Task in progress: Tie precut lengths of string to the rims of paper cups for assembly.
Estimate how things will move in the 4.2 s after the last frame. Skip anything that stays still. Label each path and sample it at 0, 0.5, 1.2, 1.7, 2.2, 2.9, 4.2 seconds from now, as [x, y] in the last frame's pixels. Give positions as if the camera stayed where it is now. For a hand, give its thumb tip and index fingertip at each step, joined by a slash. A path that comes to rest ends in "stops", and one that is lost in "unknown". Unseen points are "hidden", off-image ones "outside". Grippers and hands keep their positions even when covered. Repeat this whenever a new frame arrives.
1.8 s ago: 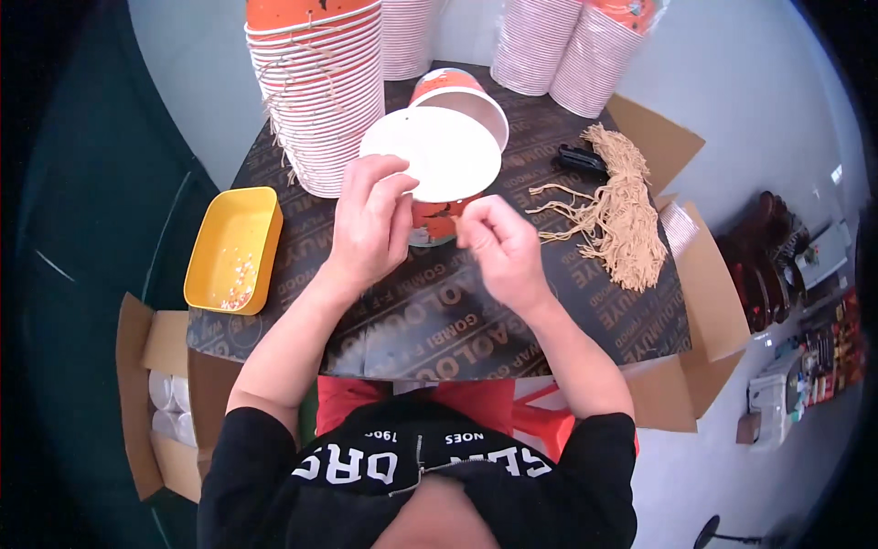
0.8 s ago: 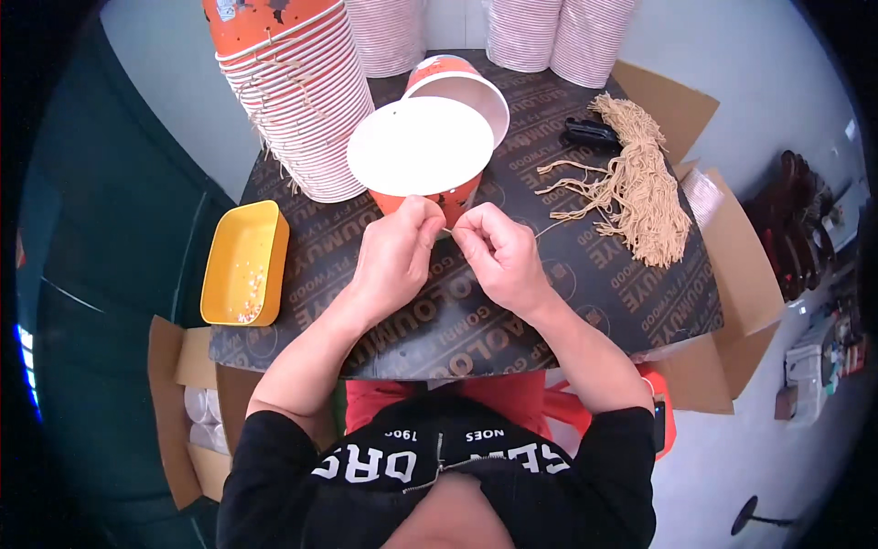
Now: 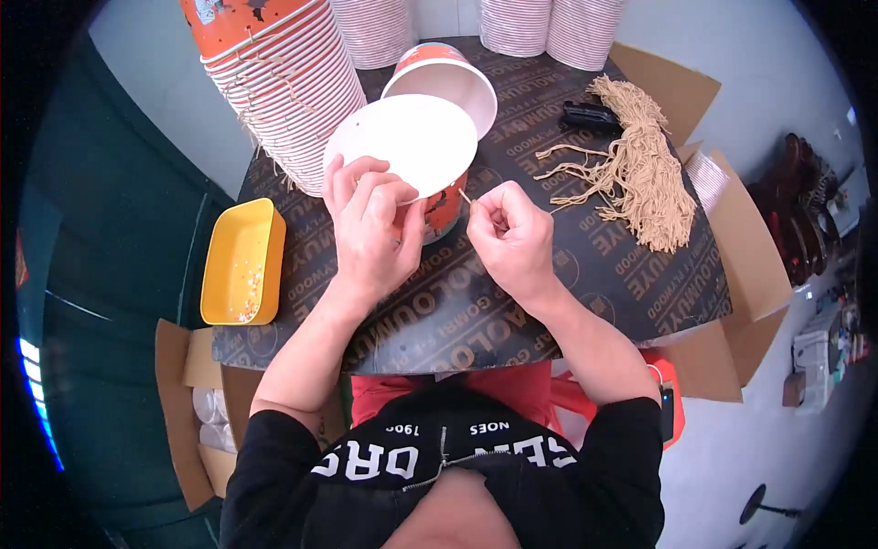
orange paper cup: [407, 159] [411, 160] [416, 161] [411, 148] [418, 202] [423, 219] [420, 214]
length of tan string: [468, 199] [465, 200] [464, 198] [458, 195] [453, 186] [473, 181] [461, 171]
right hand: [473, 213]/[484, 218] [472, 213]/[483, 218] [469, 205]/[479, 212] [466, 202]/[474, 205] [465, 204]/[472, 201] [495, 166]/[485, 162] [475, 179]/[473, 170]

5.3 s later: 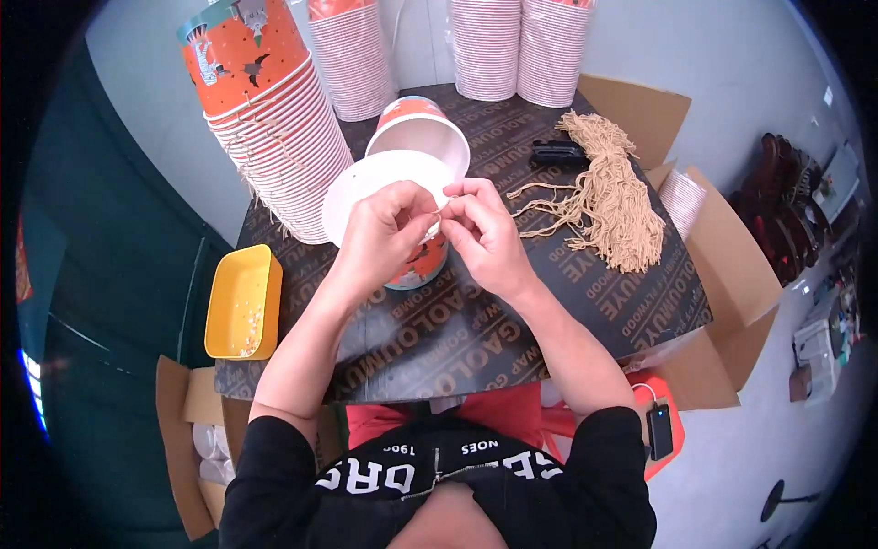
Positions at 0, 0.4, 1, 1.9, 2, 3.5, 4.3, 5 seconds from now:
orange paper cup: [395, 178] [397, 174] [383, 172] [394, 189] [393, 189] [437, 229] [413, 263] [414, 258]
length of tan string: [439, 213] [440, 207] [442, 223] [444, 241] [443, 241] [526, 209] [485, 230] [481, 193]
left hand: [429, 218]/[427, 215] [426, 211]/[422, 214] [411, 211]/[408, 212] [436, 230]/[435, 232] [435, 230]/[434, 231] [421, 252]/[418, 254] [386, 174]/[397, 199] [417, 222]/[374, 249]
right hand: [447, 225]/[445, 218] [453, 228]/[458, 224] [460, 226]/[463, 223] [448, 235]/[447, 235] [448, 237]/[447, 237] [551, 160]/[550, 163] [468, 239]/[451, 221] [491, 209]/[497, 221]

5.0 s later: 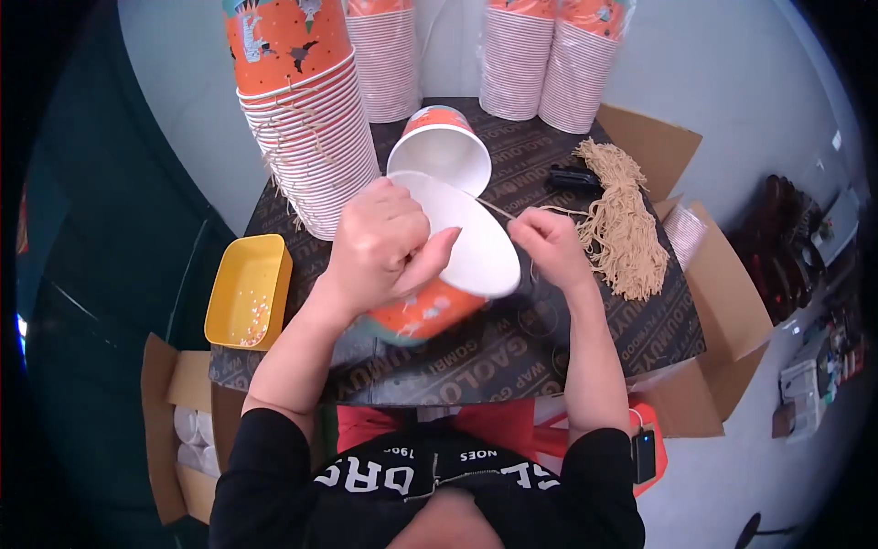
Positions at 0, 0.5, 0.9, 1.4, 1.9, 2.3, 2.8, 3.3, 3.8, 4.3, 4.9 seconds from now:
orange paper cup: [442, 266] [433, 211] [425, 243] [385, 210] [382, 211] [376, 212] [374, 211] [418, 227] [410, 208] [420, 233] [422, 239]
length of tan string: [501, 210] [520, 216] [474, 225] [493, 218] [473, 224] [470, 236] [468, 234] [468, 234] [485, 246] [475, 235] [456, 264]
left hand: [448, 232]/[403, 253] [442, 214]/[411, 234] [427, 222]/[412, 229] [477, 252]/[464, 227] [464, 244]/[461, 237] [456, 243]/[454, 241] [451, 245]/[449, 238] [434, 222]/[425, 222] [421, 261]/[420, 252] [412, 250]/[407, 247] [422, 236]/[416, 242]
right hand: [510, 227]/[513, 239] [561, 230]/[542, 249] [553, 234]/[508, 231] [506, 262]/[488, 196] [484, 270]/[473, 209] [477, 249]/[476, 218] [473, 247]/[476, 239] [480, 244]/[484, 241] [517, 217]/[518, 216] [494, 252]/[500, 251] [469, 272]/[479, 273]

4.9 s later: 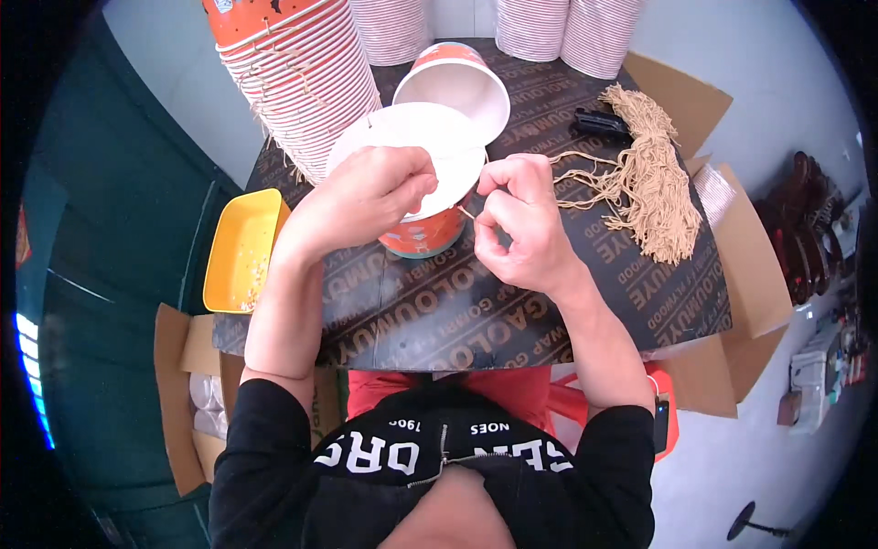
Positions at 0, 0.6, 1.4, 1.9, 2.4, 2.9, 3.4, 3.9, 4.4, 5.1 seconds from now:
orange paper cup: [431, 185] [429, 189] [413, 147] [412, 146] [414, 143] [413, 147] [419, 133] [404, 126] [409, 146] [416, 135]
length of tan string: [469, 214] [464, 216] [462, 211] [452, 205] [459, 204] [458, 207] [454, 195] [463, 203] [484, 197] [475, 189]
left hand: [430, 181]/[424, 188] [431, 181]/[426, 187] [427, 189]/[446, 176] [442, 206]/[456, 199] [441, 199]/[445, 199] [447, 201]/[444, 207] [440, 185]/[434, 191] [455, 183]/[451, 190] [478, 216]/[472, 212] [473, 195]/[466, 201]
right hand: [485, 223]/[496, 224] [482, 225]/[491, 226] [476, 220]/[486, 222] [470, 215]/[481, 218] [469, 209]/[481, 214] [467, 214]/[479, 219] [471, 212]/[480, 212] [478, 204]/[480, 200] [490, 200]/[492, 192] [491, 197]/[494, 189]

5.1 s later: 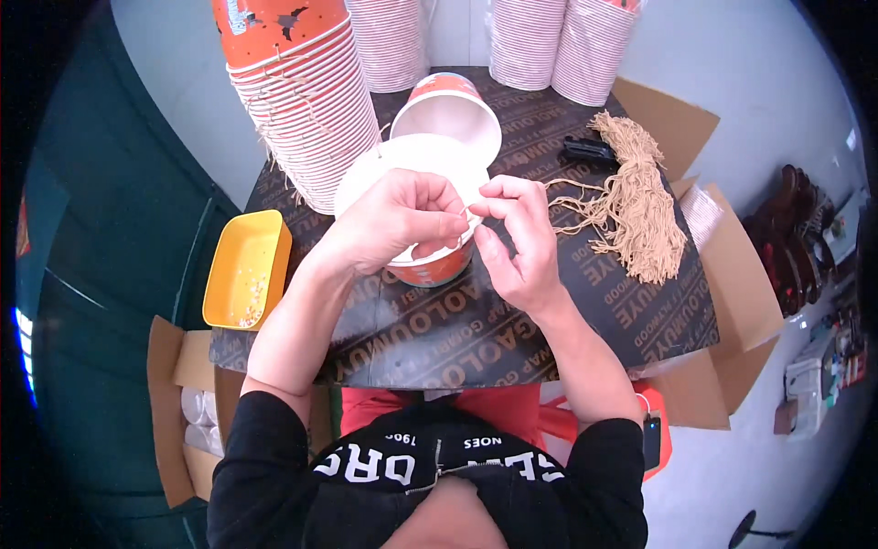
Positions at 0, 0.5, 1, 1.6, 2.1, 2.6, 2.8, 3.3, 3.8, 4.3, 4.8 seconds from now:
orange paper cup: [414, 165] [413, 165] [412, 166] [426, 159] [447, 187] [447, 182] [426, 162] stops
left hand: [466, 222]/[459, 227] [464, 224]/[459, 221] [460, 228]/[458, 222] [463, 216]/[457, 209] [452, 193]/[447, 200] [447, 199]/[445, 202] [455, 211]/[451, 214] [449, 235]/[449, 229] [454, 226]/[453, 222] [460, 219]/[460, 212] [459, 226]/[458, 218]
right hand: [482, 224]/[486, 217] [468, 235]/[477, 233] [474, 223]/[476, 217] [478, 221]/[477, 214] [474, 229]/[481, 227] [475, 232]/[477, 229] [474, 230]/[475, 229] [481, 218]/[485, 220] stops

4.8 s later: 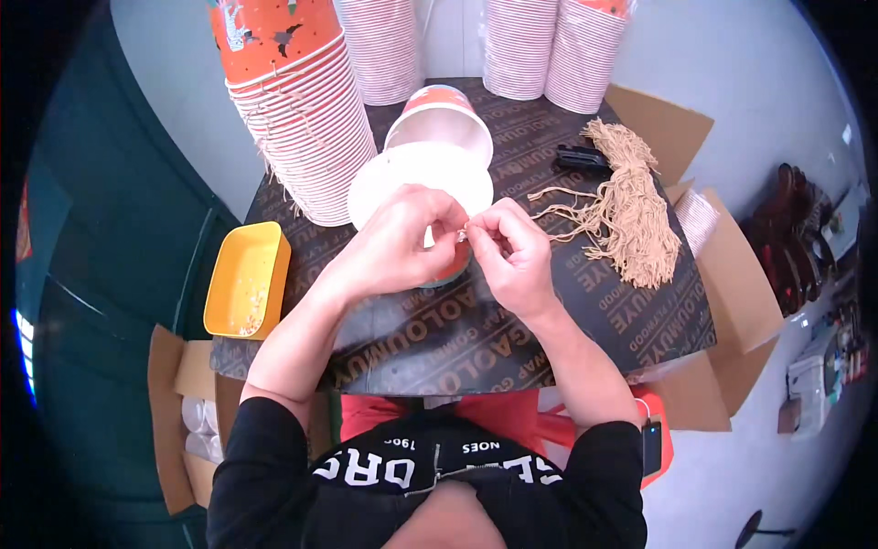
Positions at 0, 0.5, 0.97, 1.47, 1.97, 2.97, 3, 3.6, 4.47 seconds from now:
orange paper cup: [421, 178] [422, 177] [433, 205] [415, 205] [257, 235] outside outside outside [274, 26]
length of tan string: [462, 233] [473, 228] [481, 224] [489, 201] [336, 339] [197, 54] [198, 50] hidden hidden
left hand: [451, 236]/[451, 228] [438, 237]/[437, 235] [430, 232]/[423, 228] [364, 213]/[366, 250] [207, 232]/[200, 254] outside outside outside [401, 125]/[393, 121]
right hand: [471, 230]/[476, 234] [489, 209]/[496, 215] [501, 206]/[503, 205] [523, 184]/[517, 181] [555, 170]/[543, 170] [522, 191]/[517, 193] [521, 191]/[515, 193] [513, 195]/[508, 196] [513, 186]/[514, 177]

